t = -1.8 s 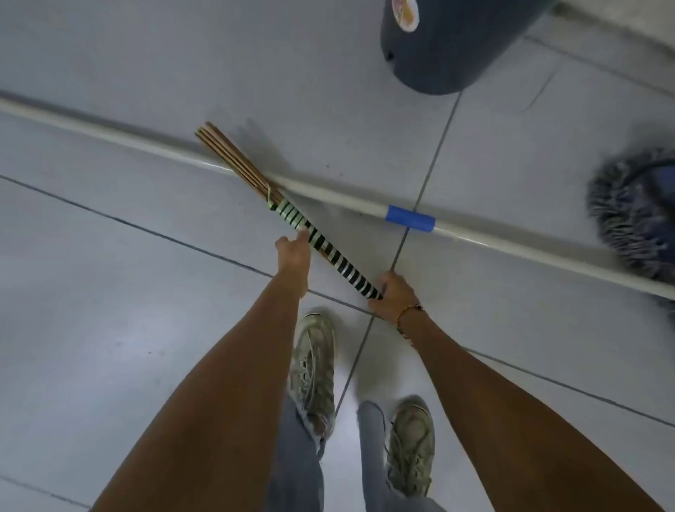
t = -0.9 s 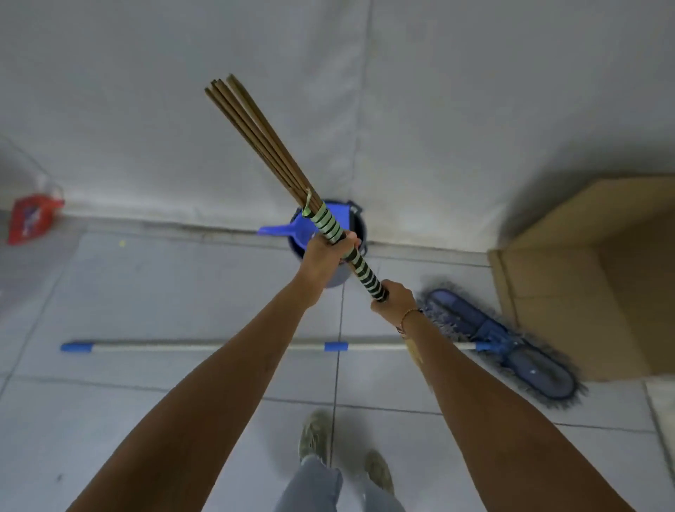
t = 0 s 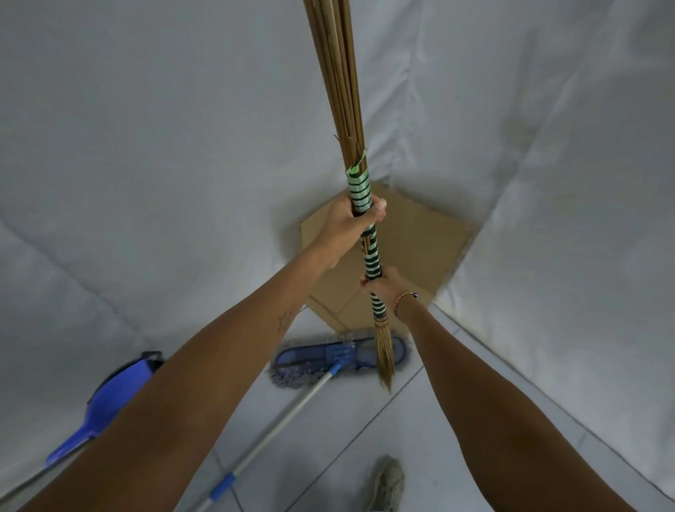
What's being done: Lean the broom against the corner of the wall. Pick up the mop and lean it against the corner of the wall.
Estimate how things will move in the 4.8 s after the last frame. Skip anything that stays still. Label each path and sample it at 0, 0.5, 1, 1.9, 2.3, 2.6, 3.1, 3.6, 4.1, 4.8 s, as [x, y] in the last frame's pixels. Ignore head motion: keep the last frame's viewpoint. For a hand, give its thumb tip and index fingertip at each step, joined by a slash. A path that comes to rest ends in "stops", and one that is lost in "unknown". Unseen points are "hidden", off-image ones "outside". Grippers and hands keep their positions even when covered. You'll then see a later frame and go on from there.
stick broom with green-and-black striped binding: [371, 259] [428, 234] [403, 210] [367, 204] [356, 227] [356, 238] [354, 238] [353, 235] [364, 229] [364, 229]
left hand: [384, 204]/[381, 210] [480, 159]/[476, 165] [433, 121]/[429, 125] [387, 109]/[384, 114] [370, 141]/[368, 148] [369, 163]/[364, 167] [366, 170]/[361, 173] [364, 178]/[354, 177] [342, 213]/[333, 214] [301, 403]/[269, 412]
right hand: [365, 291]/[364, 284] [442, 243]/[446, 235] [416, 197]/[416, 195] [383, 172]/[384, 173] [366, 195]/[366, 197] [363, 210]/[364, 212] [362, 213]/[363, 215] [371, 215]/[369, 215] [366, 217]/[362, 221] [297, 351]/[298, 352]

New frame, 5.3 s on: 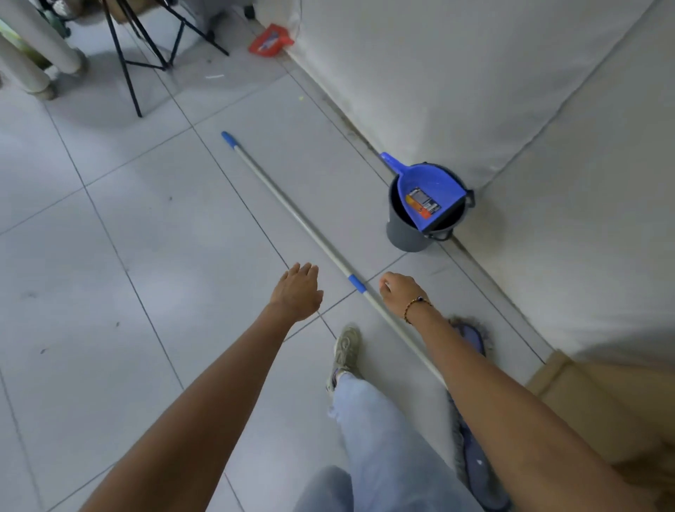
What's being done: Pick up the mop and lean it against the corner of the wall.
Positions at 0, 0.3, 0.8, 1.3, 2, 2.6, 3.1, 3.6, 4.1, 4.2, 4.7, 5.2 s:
blue flat mop with white pole: [358, 283] [358, 283] [358, 283] [354, 282] [363, 283] [470, 280] [554, 287] outside outside outside outside outside
left hand: [321, 289]/[313, 264] [306, 244]/[298, 223] [295, 185]/[288, 185] [310, 215]/[310, 227] [321, 221]/[318, 222] [515, 125]/[501, 145] outside unknown
right hand: [386, 284]/[383, 290] [368, 239]/[368, 248] [342, 216]/[340, 222] [344, 277]/[353, 271] [358, 284]/[359, 284] [460, 287]/[467, 290] [529, 298]/[539, 288] outside outside outside outside outside

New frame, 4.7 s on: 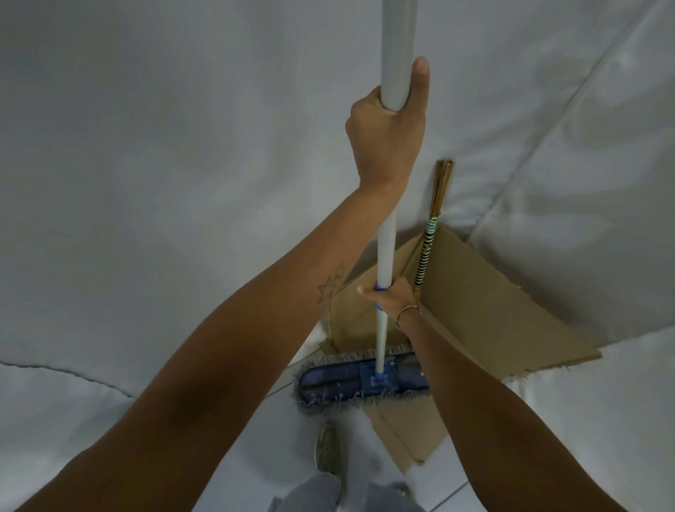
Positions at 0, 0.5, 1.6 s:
blue flat mop with white pole: [383, 292] [442, 266] [389, 235]
left hand: [418, 74]/[411, 121] [461, 70]/[462, 115] [400, 95]/[394, 119]
right hand: [361, 290]/[376, 292] [396, 266]/[414, 272] [364, 251]/[374, 252]

